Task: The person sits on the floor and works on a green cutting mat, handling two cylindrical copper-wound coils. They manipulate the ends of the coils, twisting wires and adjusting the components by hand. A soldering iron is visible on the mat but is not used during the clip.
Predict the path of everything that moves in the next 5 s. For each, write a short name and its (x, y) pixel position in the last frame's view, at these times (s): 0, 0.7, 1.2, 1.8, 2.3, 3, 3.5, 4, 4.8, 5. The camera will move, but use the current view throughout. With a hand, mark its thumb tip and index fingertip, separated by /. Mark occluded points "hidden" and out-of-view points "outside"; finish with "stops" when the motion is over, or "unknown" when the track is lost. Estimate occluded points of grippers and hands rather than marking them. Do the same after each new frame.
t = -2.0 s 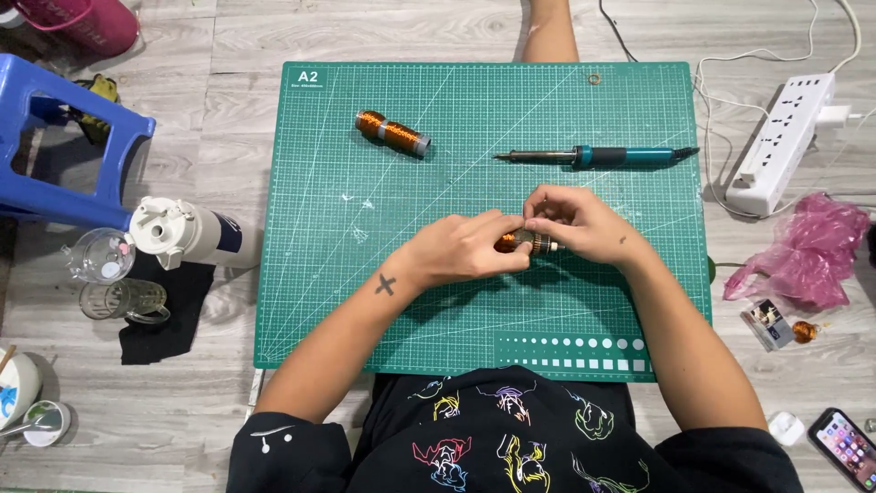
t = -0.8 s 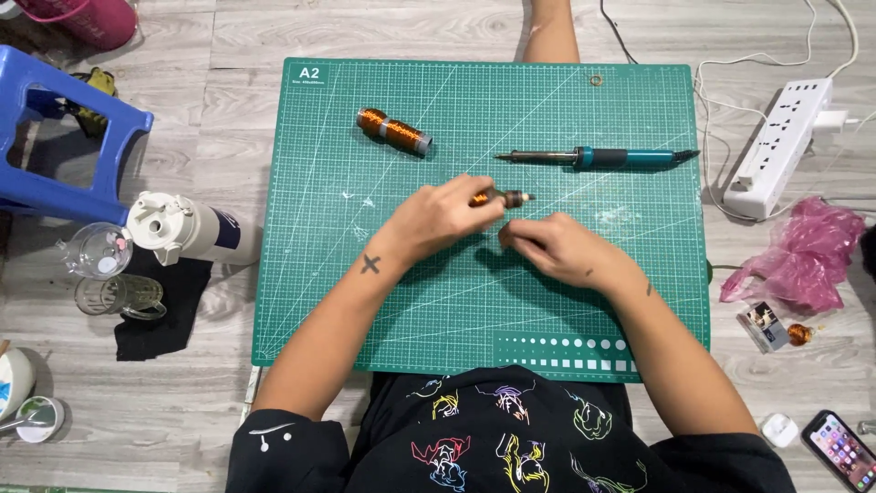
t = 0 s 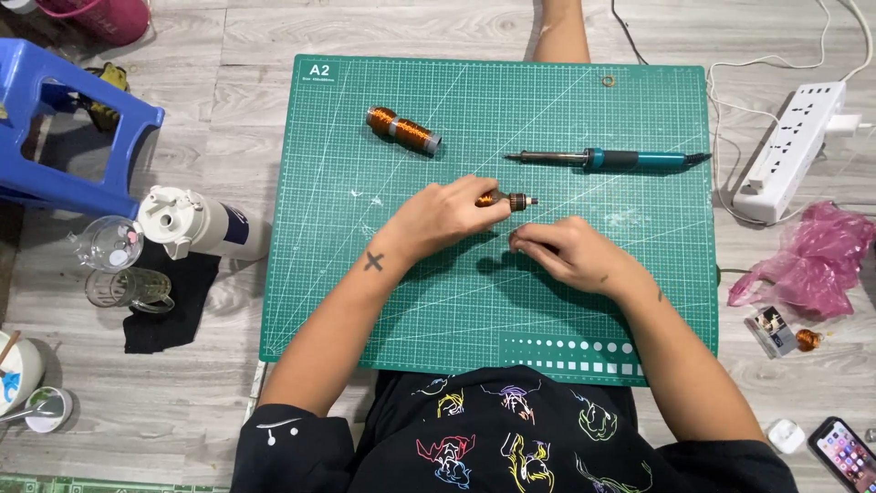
copper-wound coil with white-tipped shaft: (495, 201) (505, 207) (515, 224) (494, 189) (521, 239) (507, 225) (508, 208) (487, 211) (496, 207) (490, 203)
left hand: (492, 207)/(503, 202) (503, 202)/(507, 208) (515, 229)/(521, 231) (496, 205)/(495, 185) (523, 247)/(523, 238) (510, 236)/(513, 229) (511, 224)/(510, 202) (487, 225)/(496, 201) (502, 224)/(508, 185) (493, 221)/(497, 184)
right hand: (520, 241)/(516, 251) (532, 227)/(525, 240) (555, 214)/(545, 227) (523, 235)/(516, 243) (542, 202)/(529, 203) (541, 219)/(528, 217) (528, 224)/(522, 235) (527, 218)/(515, 213) (520, 223)/(514, 229) (517, 224)/(508, 226)

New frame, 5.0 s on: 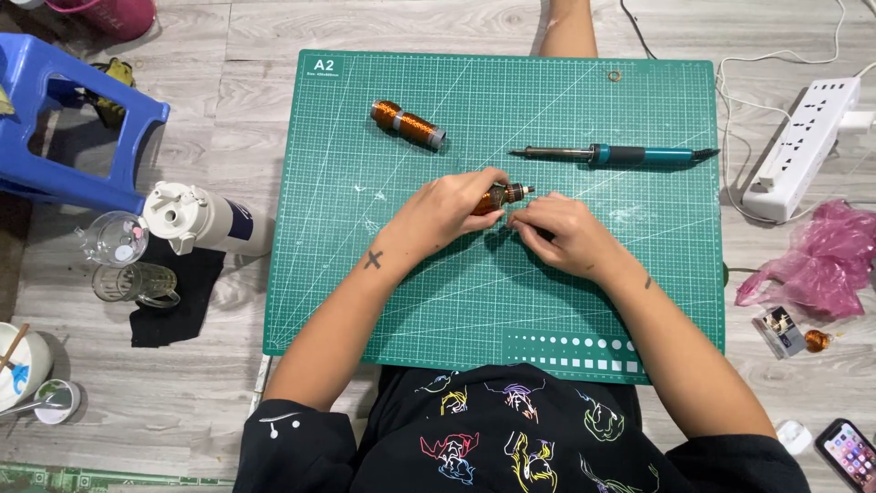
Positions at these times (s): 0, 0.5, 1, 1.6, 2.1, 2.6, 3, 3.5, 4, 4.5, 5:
copper-wound coil with white-tipped shaft: (493, 199) (502, 227) (505, 226) (491, 225) (449, 235) (446, 231) (436, 217) (422, 199) (431, 204) (433, 208) (465, 231)
copper-wound coil with gray bands: (408, 125) (408, 125) (408, 125) (408, 125) (408, 125) (409, 120) (513, 80) (541, 108) stops
teal soldering iron: (612, 155) (612, 155) (612, 155) (612, 155) (612, 155) (612, 155) (612, 155) (612, 155) (631, 167) (677, 126) (661, 104)
left hand: (496, 217)/(499, 180) (502, 241)/(518, 204) (507, 241)/(523, 204) (495, 248)/(505, 209) (453, 256)/(463, 221) (455, 254)/(462, 221) (448, 237)/(453, 203) (439, 217)/(435, 182) (448, 222)/(445, 187) (452, 228)/(452, 191) (478, 252)/(483, 218)
right hand: (520, 220)/(511, 222) (530, 205)/(520, 203) (530, 208)/(519, 203) (565, 194)/(542, 178) (446, 149)/(441, 124) (401, 130)/(409, 114) (509, 64)/(525, 21) (541, 94)/(566, 63) (638, 180)/(618, 162) (687, 140)/(666, 114) (605, 145)/(587, 103)

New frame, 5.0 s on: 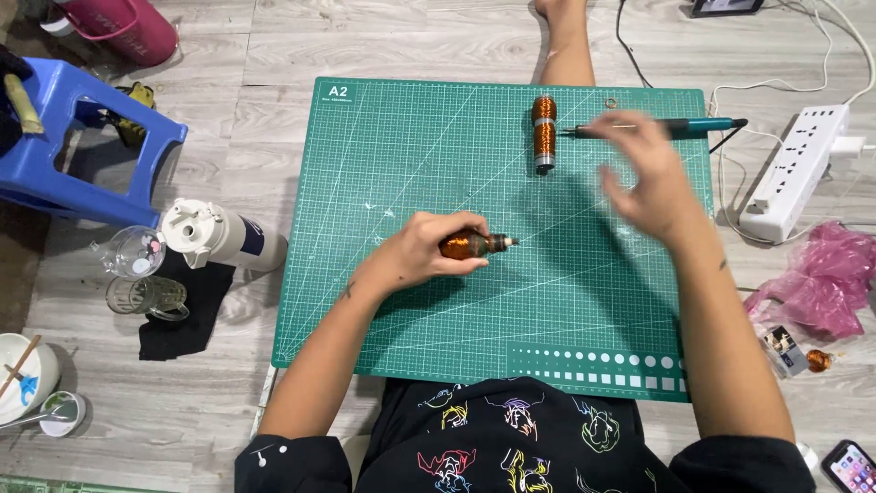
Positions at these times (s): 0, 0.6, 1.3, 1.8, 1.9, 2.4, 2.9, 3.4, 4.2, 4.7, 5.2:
copper-wound coil with white-tipped shaft: (471, 245) (487, 219) (497, 237) (489, 226) (488, 226) (492, 220) (493, 220) (488, 213) (491, 216) stops
left hand: (483, 265)/(487, 234) (496, 240)/(499, 206) (503, 255)/(505, 222) (493, 244)/(498, 215) (492, 243)/(498, 215) (501, 239)/(500, 211) (503, 238)/(504, 208) (500, 230)/(498, 201) (502, 233)/(502, 202) (503, 235)/(502, 205) (507, 241)/(505, 214)
right hand: (603, 166)/(585, 128) (518, 255)/(508, 251) (534, 246)/(531, 253) (513, 255)/(516, 251) (513, 251)/(514, 247) (512, 241)/(510, 225) (515, 231)/(510, 222) (522, 227)/(516, 218) (518, 219)/(515, 212) (519, 221)/(513, 213) (522, 219)/(509, 216)

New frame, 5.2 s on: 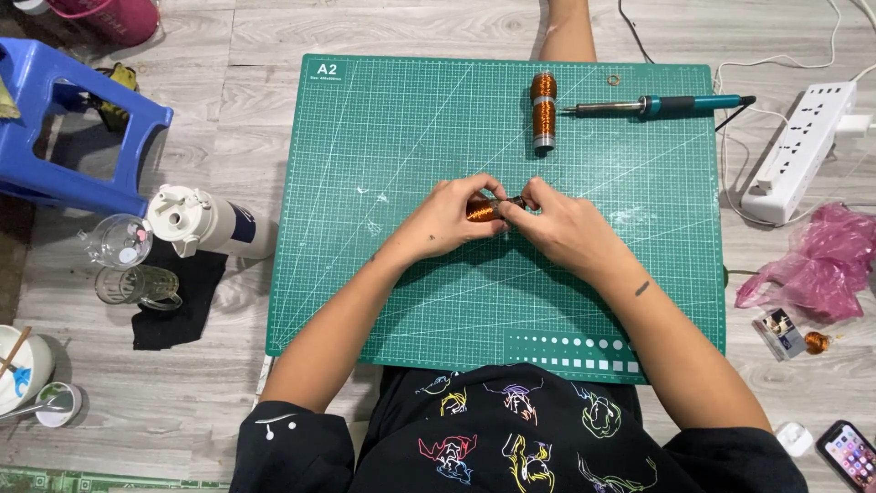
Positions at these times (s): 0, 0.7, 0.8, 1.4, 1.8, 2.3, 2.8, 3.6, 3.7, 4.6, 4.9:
copper-wound coil with white-tipped shaft: (489, 210) (491, 202) (491, 202) (494, 193) (487, 188) (481, 187) (483, 197) (485, 207) (486, 209) (497, 228) (500, 233)
left hand: (504, 228)/(502, 200) (501, 219)/(504, 192) (502, 217)/(505, 192) (501, 208)/(503, 189) (498, 201)/(498, 181) (495, 204)/(493, 176) (494, 214)/(491, 184) (500, 219)/(493, 202) (500, 219)/(493, 203) (501, 241)/(498, 201) (505, 246)/(502, 210)
right hand: (520, 206)/(506, 202) (514, 210)/(509, 202) (515, 210)/(512, 203) (513, 209)/(511, 203) (516, 205)/(506, 195) (517, 200)/(517, 188) (514, 205)/(516, 209) (517, 209)/(509, 209) (513, 211)/(508, 212) (514, 210)/(515, 209) (522, 204)/(511, 197)

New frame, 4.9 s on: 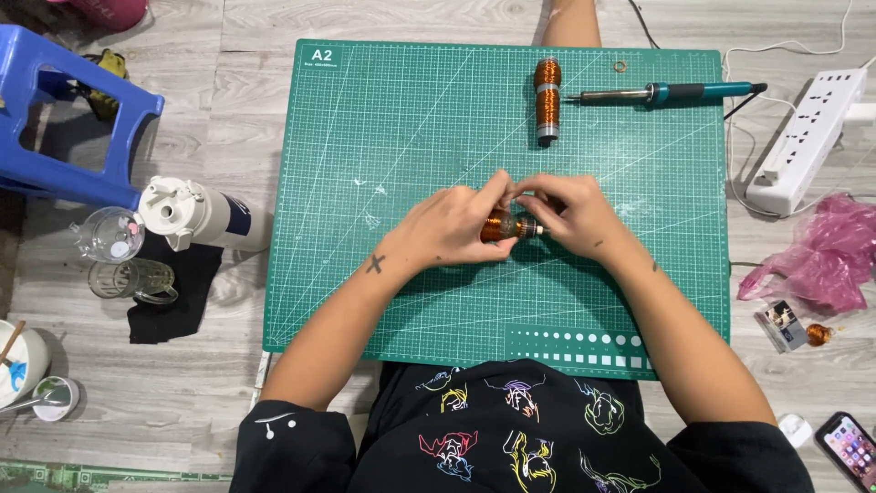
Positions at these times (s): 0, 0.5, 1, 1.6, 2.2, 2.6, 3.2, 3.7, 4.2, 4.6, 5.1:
copper-wound coil with white-tipped shaft: (501, 227) (479, 193) (480, 208) (495, 230) (481, 206) (483, 219) (471, 209) (480, 231) (483, 211) (480, 206) (488, 224)
copper-wound coil with gray bands: (547, 100) (547, 100) (547, 100) (547, 100) (547, 100) (547, 100) (547, 100) (547, 100) (547, 100) (563, 106) (552, 123)
left hand: (506, 240)/(503, 204) (492, 205)/(474, 174) (491, 226)/(478, 199) (498, 245)/(499, 222) (490, 224)/(481, 197) (486, 234)/(482, 212) (479, 225)/(470, 203) (484, 250)/(484, 217) (486, 227)/(482, 202) (489, 219)/(483, 192) (488, 239)/(492, 214)
right hand: (523, 197)/(512, 190) (508, 225)/(504, 226) (511, 226)/(509, 226) (525, 203)/(515, 201) (508, 225)/(509, 229) (511, 230)/(507, 231) (497, 239)/(501, 246) (509, 240)/(506, 238) (522, 212)/(511, 215) (517, 222)/(518, 225) (521, 211)/(515, 215)

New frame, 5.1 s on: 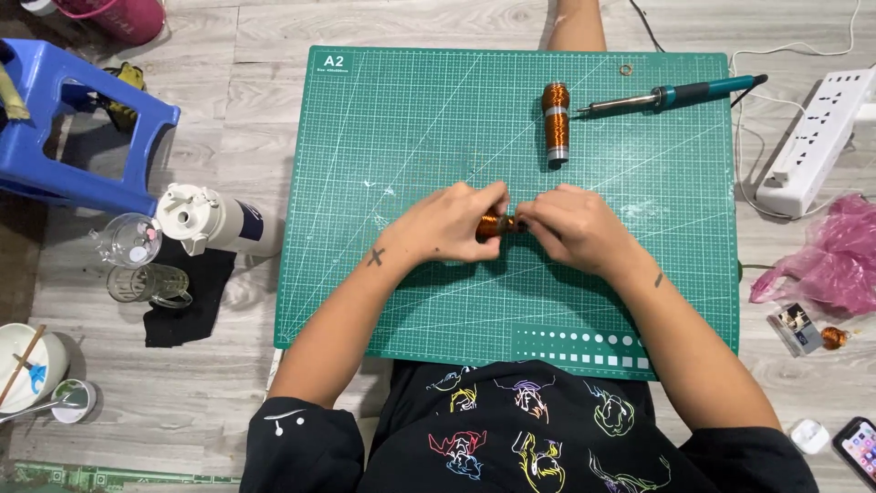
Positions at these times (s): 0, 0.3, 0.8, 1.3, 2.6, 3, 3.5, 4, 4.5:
copper-wound coil with white-tipped shaft: (494, 225) (495, 220) (485, 211) (484, 205) (485, 215) (494, 237) (476, 198) (493, 239) (481, 213)
copper-wound coil with gray bands: (556, 123) (560, 122) (550, 130) (562, 133) (573, 151) stops
left hand: (494, 239)/(498, 215) (500, 236)/(499, 210) (490, 226)/(484, 203) (490, 221)/(482, 194) (490, 230)/(483, 209) (495, 251)/(499, 229) (484, 214)/(473, 189) (493, 258)/(496, 234) (489, 231)/(482, 207)
right hand: (527, 212)/(520, 216) (522, 216)/(519, 220) (515, 224)/(510, 229) (506, 240)/(511, 249) (519, 219)/(513, 220) (525, 207)/(517, 208) (505, 239)/(507, 241) (523, 211)/(513, 214) (511, 223)/(512, 229)

